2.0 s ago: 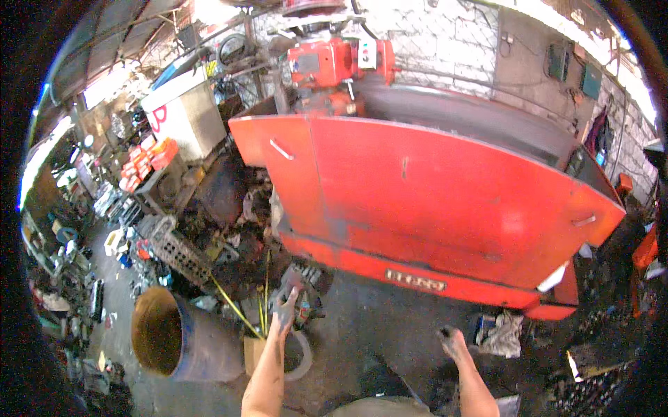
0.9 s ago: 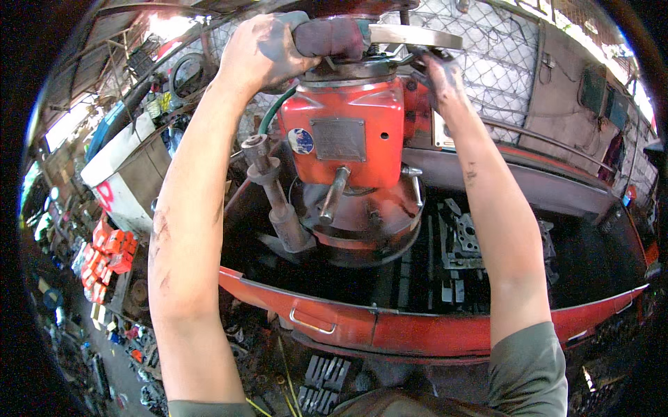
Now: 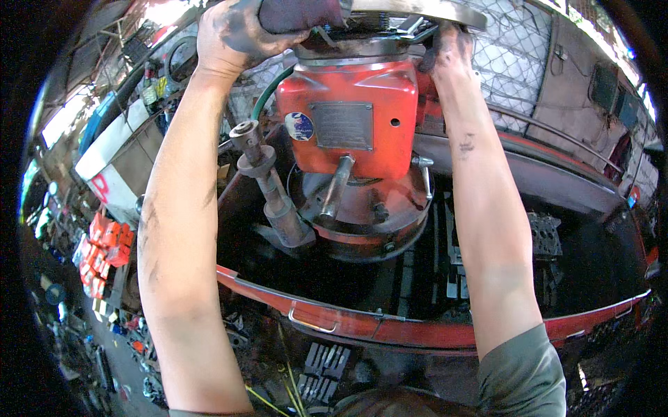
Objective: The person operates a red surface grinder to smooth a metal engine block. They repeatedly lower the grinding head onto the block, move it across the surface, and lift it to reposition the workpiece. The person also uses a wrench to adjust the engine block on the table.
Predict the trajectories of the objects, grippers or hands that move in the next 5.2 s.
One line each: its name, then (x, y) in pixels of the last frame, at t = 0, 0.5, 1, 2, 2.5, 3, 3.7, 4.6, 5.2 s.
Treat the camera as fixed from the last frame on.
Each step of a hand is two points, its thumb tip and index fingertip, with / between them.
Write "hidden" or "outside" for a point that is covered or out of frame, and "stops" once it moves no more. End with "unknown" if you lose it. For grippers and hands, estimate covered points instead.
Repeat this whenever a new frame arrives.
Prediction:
dark maroon rag: (301, 15) (303, 10) (330, 5) (335, 6) (299, 29) (290, 24) (308, 28) (323, 23) (317, 23)
large silver handwheel: (360, 15) (359, 10) (365, 10) (360, 9) (367, 8) (369, 9) (353, 11) (345, 16) (355, 7)
small steel locking lever: (425, 175) (425, 175) (425, 175) (425, 175) (425, 175) (425, 175) (425, 175) (425, 175) (425, 152)
left hand: (299, 31)/outside (294, 32)/outside (313, 30)/outside (320, 27)/outside (308, 3)/outside outside outside outside outside
right hand: (438, 9)/(433, 8) (436, 12)/(438, 13) (436, 11)/(434, 11) (424, 129)/(435, 122) (420, 41)/(420, 41) (439, 12)/(437, 12) (442, 5)/(441, 10) (435, 68)/(436, 69) (432, 135)/(444, 130)

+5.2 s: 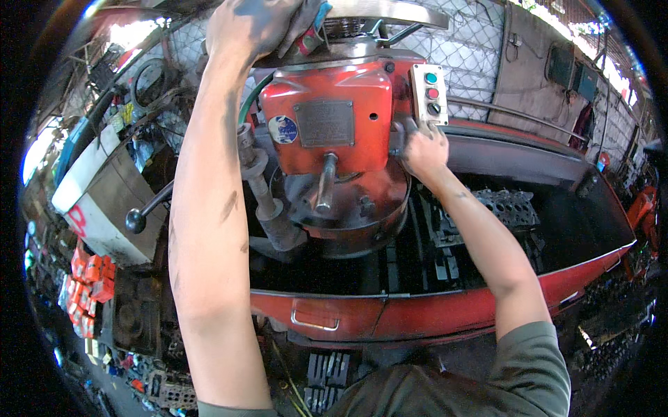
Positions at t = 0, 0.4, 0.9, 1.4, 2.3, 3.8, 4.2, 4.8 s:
dark maroon rag: (305, 28) (295, 35) (284, 31) (273, 24) (237, 49) (262, 184) (270, 184) (275, 187)
red grinding head: (336, 152) (336, 152) (336, 152) (336, 152) (336, 152) (309, 153) (315, 154) (314, 158)
large silver handwheel: (336, 15) (342, 23) (335, 24) (338, 16) (433, 42) stops
small steel locking lever: (400, 142) (398, 138) (399, 126) (407, 142) stops
left hand: outside outside/(293, 21) (267, 5)/outside (256, 1)/outside (273, 59)/(258, 53) (269, 174)/(256, 166) (280, 170)/(260, 166) (285, 177)/(257, 173)
right hand: (404, 126)/(414, 121) (398, 117)/(404, 125) (394, 106)/(400, 106) (427, 95)/(433, 79) (543, 209)/(540, 191) (590, 236)/(590, 232) stops

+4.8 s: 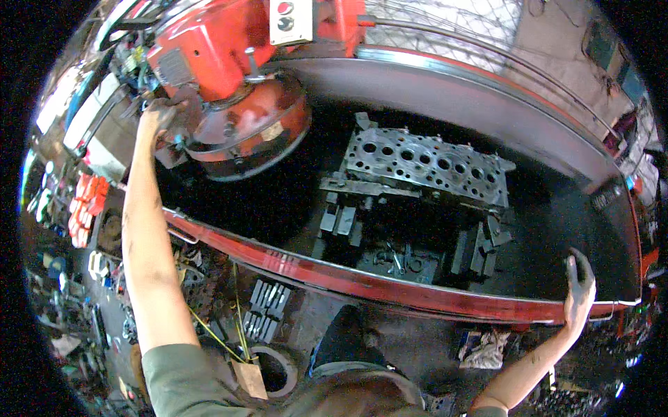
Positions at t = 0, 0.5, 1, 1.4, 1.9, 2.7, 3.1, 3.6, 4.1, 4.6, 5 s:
dark maroon rag: (179, 117) (183, 117) (177, 119) (179, 121) (181, 115) (181, 124) (177, 122) (176, 130) (175, 132) (186, 128) (205, 122)
red grinding head: (225, 89) (226, 85) (230, 85) (229, 81) (226, 82) (227, 86) (223, 85) (221, 89) (221, 90) (233, 85) (255, 81)
left hand: (182, 108)/(170, 106) (184, 104)/(171, 108) (177, 105)/(167, 106) (182, 107)/(172, 106) (184, 108)/(168, 109) (178, 113)/(165, 116) (175, 111)/(163, 116) (173, 114)/(163, 114) (174, 119)/(161, 120) (185, 107)/(168, 115) (206, 104)/(183, 110)
right hand: (574, 259)/(576, 252) (573, 258)/(575, 252) (572, 258)/(575, 254) (574, 260)/(576, 254) (574, 258)/(575, 252) (592, 267)/(591, 262) (594, 276)/(590, 277) (593, 286)/(591, 289) (596, 296)/(597, 293) (594, 295)/(594, 291) (592, 292)/(595, 286)

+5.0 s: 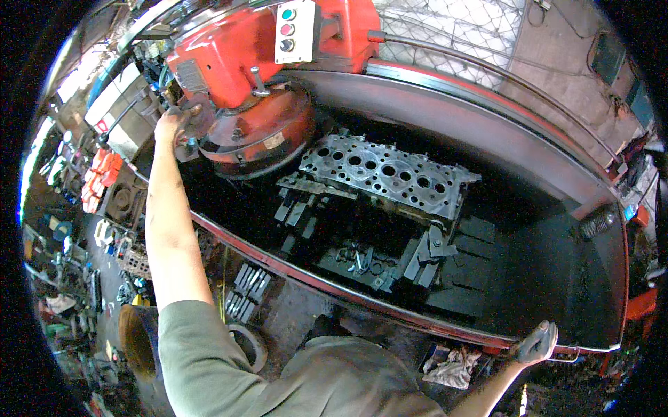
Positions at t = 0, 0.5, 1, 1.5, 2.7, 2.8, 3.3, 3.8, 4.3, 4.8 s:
dark maroon rag: (195, 123) (213, 123) (259, 121) (333, 130) (552, 209) (556, 250) hidden hidden hidden hidden
red grinding head: (236, 92) (264, 88) (310, 92) (377, 104) (528, 158) (534, 155) (564, 185) (580, 194) (580, 197) (558, 181)
left hand: (195, 110)/(181, 112) (203, 112)/(199, 109) (264, 111)/(234, 113) (345, 119)/(305, 118) (564, 250)/(567, 229) (573, 259)/(576, 239) (612, 251)/(609, 257) (618, 290)/(611, 294) (617, 288)/(609, 292) (606, 280)/(596, 284)
right hand: (543, 326)/(549, 320) (540, 316)/(535, 322) (536, 311)/(530, 324) (531, 307)/(528, 321) (545, 316)/(544, 315) (546, 317)/(544, 316) (547, 329)/(551, 323) (544, 331)/(547, 323) (546, 331)/(548, 323) (551, 332)/(544, 331)

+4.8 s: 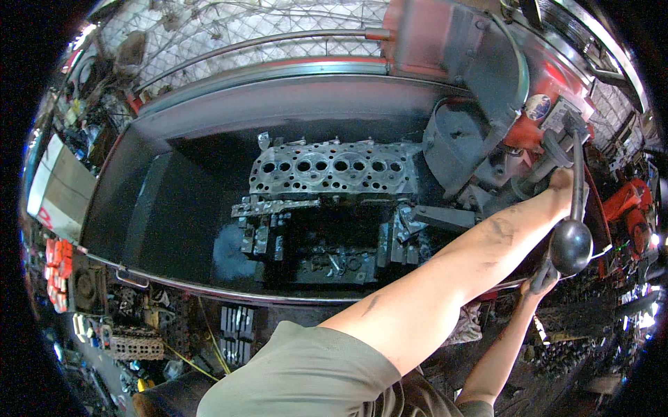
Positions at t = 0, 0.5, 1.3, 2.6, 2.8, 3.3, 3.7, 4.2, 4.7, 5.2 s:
dark maroon rag: hidden (539, 202) (401, 211) (165, 159) (157, 165) (143, 171) (134, 172) (141, 170) (58, 102) (70, 83)
red grinding head: (506, 127) (474, 116) (393, 110) (210, 119) (193, 125) (159, 134) (129, 144) (128, 146) (118, 148) (118, 148)
large silver handwheel: (590, 42) (590, 42) (590, 42) (590, 42) (590, 42) (590, 42) (590, 42) (590, 42) (132, 27) (124, 36)
small steel locking lever: (234, 93) (234, 93) (234, 93) (234, 93) (234, 93) (234, 93) (234, 93) (183, 121) (158, 141) (158, 141)
left hand: (579, 197)/(571, 204) (550, 203)/(542, 181) (424, 192)/(417, 165) (156, 149)/(160, 150) (143, 154)/(149, 155) (133, 156)/(135, 158) (123, 159)/(132, 161) (129, 161)/(139, 162) unknown
right hand: (548, 259)/(540, 260) (548, 248)/(547, 243) (543, 249)/(543, 244) (527, 255)/(526, 260) (495, 247)/(499, 253) (374, 193)/(392, 178) (184, 77)/(183, 85) (145, 120)/(145, 125) (142, 12)/(148, 2) (143, 7)/outside

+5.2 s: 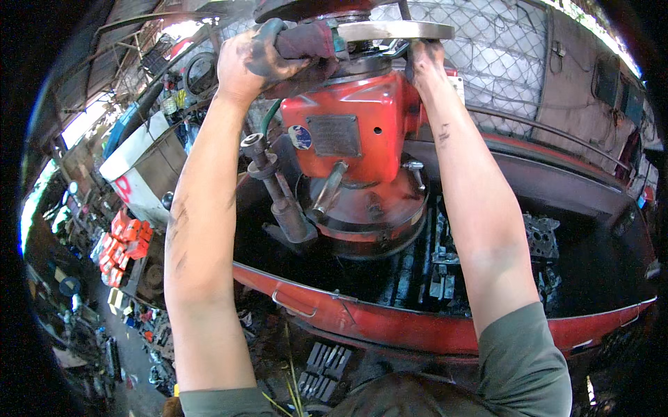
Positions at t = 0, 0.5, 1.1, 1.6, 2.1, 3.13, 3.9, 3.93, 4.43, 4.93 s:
dark maroon rag: (310, 44) (299, 48) (300, 46) (294, 49) (291, 45) (317, 200) (273, 205) (271, 205) (283, 211) (334, 211)
red grinding head: (350, 160) (350, 160) (350, 160) (350, 160) (350, 160) (357, 163) (333, 166) (330, 166) (345, 164) (392, 161)
large silver handwheel: (353, 39) (350, 40) (350, 39) (349, 42) (347, 36) (335, 37) stops
small steel locking lever: (417, 175) (417, 175) (417, 175) (417, 175) (410, 171) (418, 158) stops
left hand: (300, 62)/(281, 27) (294, 63)/(275, 29) (298, 61)/(273, 29) (288, 61)/(268, 35) (291, 58)/(271, 26) (330, 185)/(311, 178) (266, 198)/(253, 194) (264, 199)/(250, 196) (278, 206)/(267, 197) (323, 205)/(318, 188)
right hand: (401, 25)/(405, 22) (402, 31)/(407, 26) (403, 29)/(405, 28) (406, 29)/(406, 26) (408, 169)/(414, 168) (593, 201)/(594, 190) (633, 299)/(633, 296) stops

